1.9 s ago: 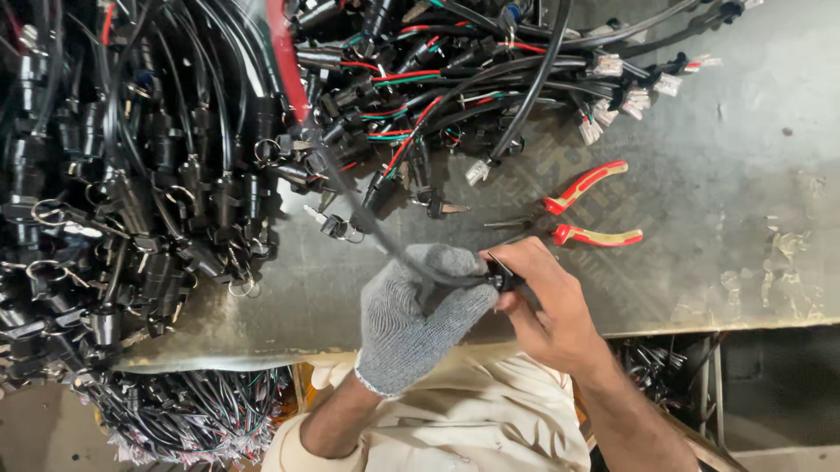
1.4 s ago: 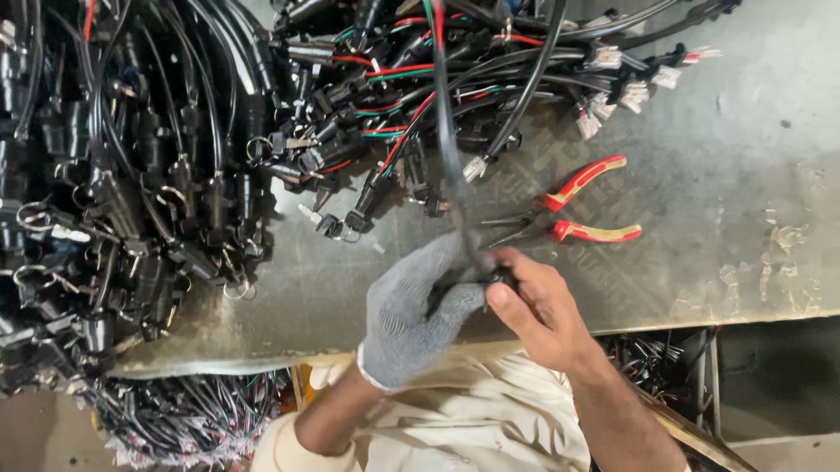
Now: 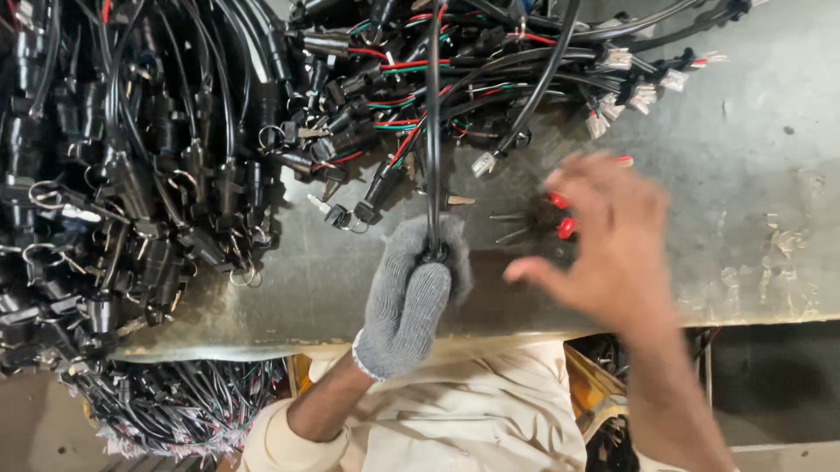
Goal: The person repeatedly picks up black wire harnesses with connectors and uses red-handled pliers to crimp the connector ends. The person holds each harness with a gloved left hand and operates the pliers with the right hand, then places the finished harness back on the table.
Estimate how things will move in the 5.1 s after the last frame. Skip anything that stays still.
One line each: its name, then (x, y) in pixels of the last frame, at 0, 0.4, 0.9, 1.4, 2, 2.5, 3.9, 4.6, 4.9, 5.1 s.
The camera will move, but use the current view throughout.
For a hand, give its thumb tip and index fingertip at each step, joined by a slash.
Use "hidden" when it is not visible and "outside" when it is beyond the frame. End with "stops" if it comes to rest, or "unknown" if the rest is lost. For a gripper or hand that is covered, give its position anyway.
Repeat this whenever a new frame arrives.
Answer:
red-handled pliers: (558, 215) (623, 254) (512, 274) (511, 290) (501, 296) (519, 310) (546, 207) stops
black wire harness with key switch: (434, 177) (552, 215) (538, 264) (524, 223) (539, 220) (564, 292) (266, 104) stops
black wire harness with key switch: (558, 55) (558, 55) (558, 55) (558, 55) (558, 55) (558, 55) (483, 276) (444, 331) (511, 292) (492, 291)
left hand: (449, 270)/(457, 241) (479, 307)/(494, 280) (451, 298)/(464, 269) (480, 311)/(456, 242) (455, 300)/(457, 238) (477, 358)/(493, 272) (494, 346)/(511, 347) (412, 264)/(441, 250) (386, 268)/(429, 252) (413, 267)/(458, 257)
right hand: (503, 286)/(545, 206) (571, 270)/(572, 240) (467, 261)/(513, 257) (496, 300)/(499, 260) (482, 300)/(504, 274) (475, 309)/(488, 281) (563, 219)/(558, 196) (397, 367)/(406, 342) (448, 303)/(450, 284) (458, 303)/(461, 296)

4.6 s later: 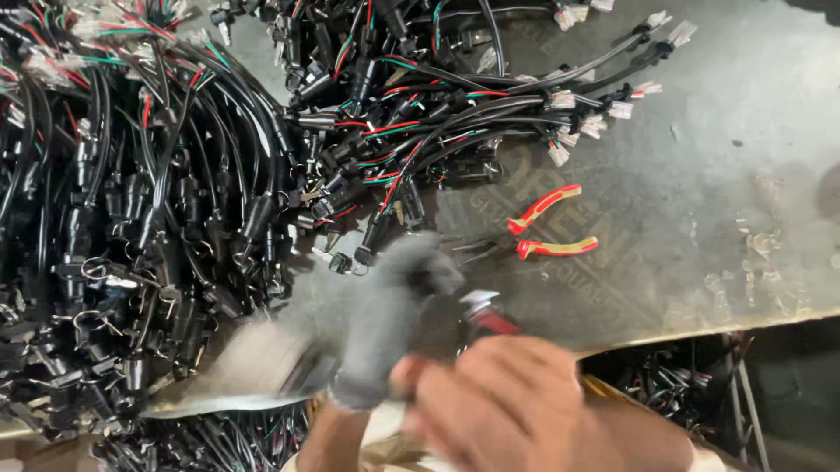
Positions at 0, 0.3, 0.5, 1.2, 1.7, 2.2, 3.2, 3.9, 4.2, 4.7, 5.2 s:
red-handled pliers: (521, 237) (521, 237) (521, 237) (521, 237) (521, 237) (521, 237) (521, 237) (521, 237) (521, 237) (526, 242) (503, 295)
black wire harness with key switch: (440, 361) (503, 320) (487, 321) (541, 373) (595, 326) (387, 328) (420, 257) (404, 378) (407, 266) (385, 209) (477, 229)
left hand: (402, 299)/(430, 285) (380, 306)/(420, 289) (406, 303)/(450, 291) (579, 385)/(573, 349) (503, 404)/(521, 391) (466, 320)/(443, 298) (474, 321)/(461, 274) (466, 381)/(473, 355) (467, 317)/(473, 295) (423, 302)/(430, 273) (444, 331)/(457, 286)
right hand: (392, 394)/(398, 369) (446, 335)/(446, 317) (458, 336)/(460, 329) (623, 375)/(566, 336) (760, 167)/(711, 183) (485, 317)/(484, 279) (491, 310)/(474, 290) (485, 367)/(469, 341) (488, 324)/(469, 298) (514, 276)/(530, 220) (511, 312)/(489, 274)

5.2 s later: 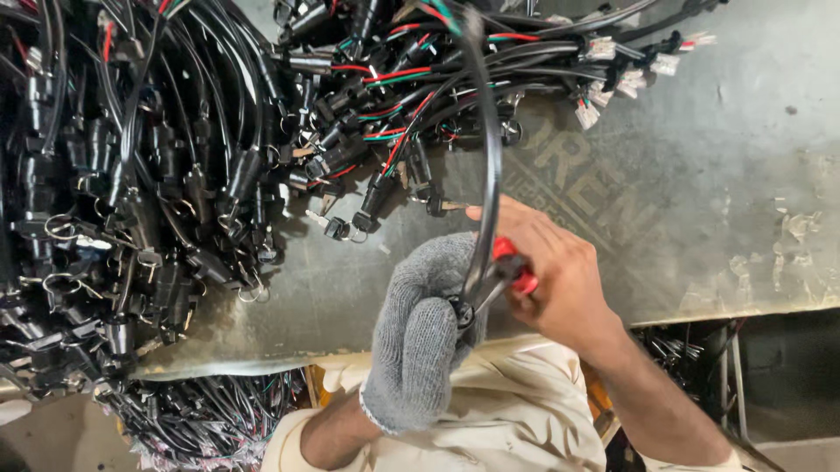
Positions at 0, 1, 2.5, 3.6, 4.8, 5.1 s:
red-handled pliers: (512, 269) (506, 287) (524, 208) (534, 198) stops
black wire harness with key switch: (491, 197) (480, 184) (257, 128) (211, 46) stops
black wire harness with key switch: (419, 111) (419, 111) (419, 111) (428, 366) (503, 203) (382, 261)
left hand: (449, 307)/(464, 258) (455, 311)/(441, 256) (263, 225)/(196, 157) (469, 262)/(490, 245) (457, 291)/(487, 276) (458, 261)/(446, 231)
right hand: (517, 285)/(498, 245) (490, 275)/(514, 274) (490, 236)/(521, 162) (429, 393)/(418, 359) (626, 195)/(596, 149) (486, 273)/(493, 234)

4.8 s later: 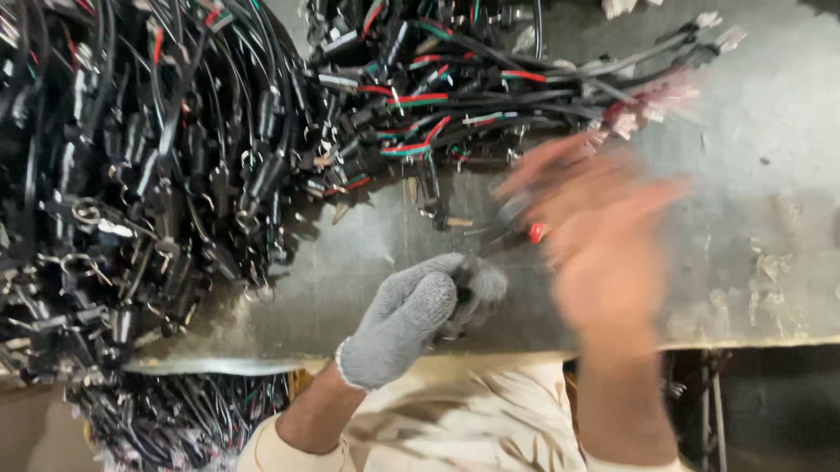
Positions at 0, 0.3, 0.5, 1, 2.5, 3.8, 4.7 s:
red-handled pliers: (533, 228) (533, 228) (533, 228) (533, 228) (533, 228) (503, 282) (482, 306)
black wire harness with key switch: (505, 226) (385, 273) (403, 297) (409, 237) (423, 194) (492, 241) (508, 224)
left hand: (459, 302)/(487, 291) (460, 275)/(451, 247) (466, 302)/(460, 271) (476, 308)/(452, 252) (444, 281)/(452, 238) (470, 327)/(440, 242) (441, 313)/(441, 251)
right hand: (618, 224)/(593, 182) (483, 292)/(493, 255) (480, 302)/(496, 250) (496, 308)/(489, 274) (462, 308)/(489, 239) (483, 292)/(490, 269) (471, 316)/(487, 288)

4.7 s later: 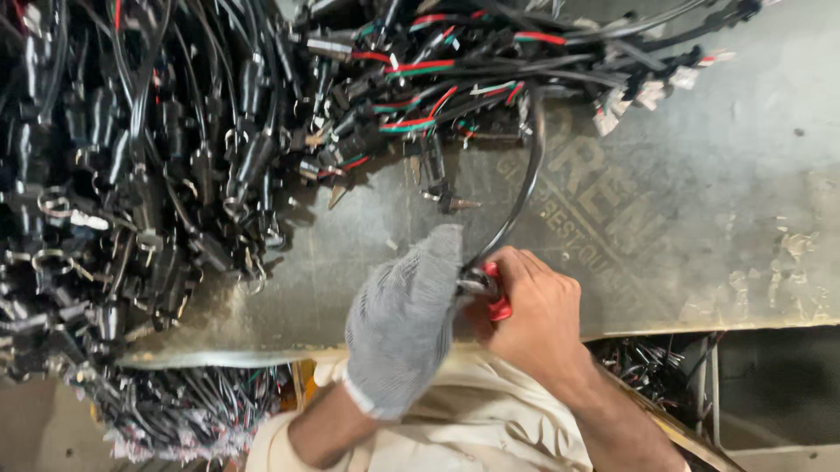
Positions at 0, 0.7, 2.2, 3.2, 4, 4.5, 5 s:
red-handled pliers: (491, 291) (488, 253) (521, 201) stops
black wire harness with key switch: (518, 203) (465, 226) hidden hidden hidden hidden hidden
black wire harness with key switch: (453, 64) (453, 64) (458, 303) (638, 387) (380, 233) (380, 283) (409, 220)
left hand: (447, 300)/(448, 236) (427, 269)/(406, 222) (448, 264)/(465, 236) (588, 413)/(574, 362) (466, 277)/(457, 248) (482, 291)/(461, 246) (489, 290)/(475, 236)
right hand: (478, 300)/(495, 271) (486, 261)/(495, 233) (489, 357)/(461, 357) (744, 434)/(790, 432) (489, 294)/(484, 260) (514, 282)/(501, 249) (508, 285)/(502, 253)

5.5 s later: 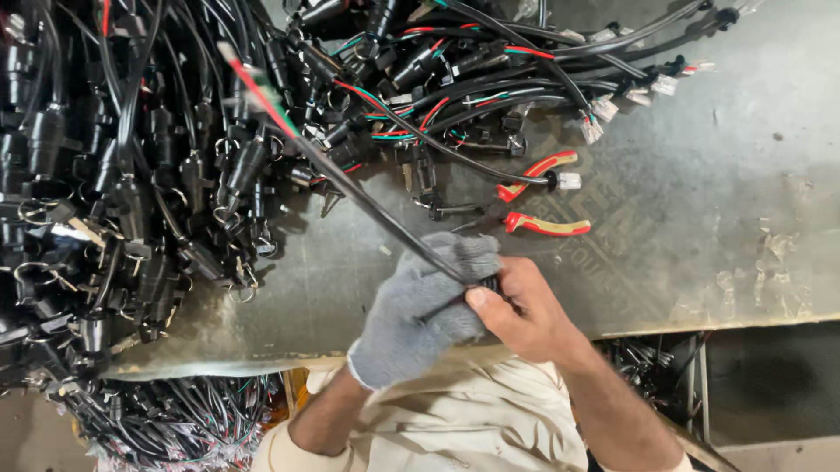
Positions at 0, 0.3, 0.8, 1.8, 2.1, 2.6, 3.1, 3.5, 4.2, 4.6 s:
red-handled pliers: (511, 208) (511, 208) (511, 208) (493, 276) (500, 271) (497, 288) (503, 295) (495, 298) (505, 238) (501, 238)
black wire harness with key switch: (387, 223) (368, 308) (420, 163) (535, 239) (501, 238) (514, 216) (528, 207) (537, 207) (276, 156) hidden
left hand: (485, 329)/(487, 284) (470, 362)/(477, 331) (430, 264)/(441, 237) (438, 298)/(446, 240) (463, 332)/(441, 237) (469, 317)/(449, 246) (463, 306)/(452, 250) (470, 314)/(458, 239) (329, 235)/(263, 151) (380, 203)/(329, 122)
right hand: (483, 309)/(456, 285) (486, 355)/(447, 311) (462, 299)/(493, 220) (471, 273)/(484, 258) (469, 282)/(481, 257) (482, 298)/(492, 267) (496, 298)/(508, 282) (487, 311)/(500, 285) (468, 264)/(509, 198) (484, 153)/(475, 145)

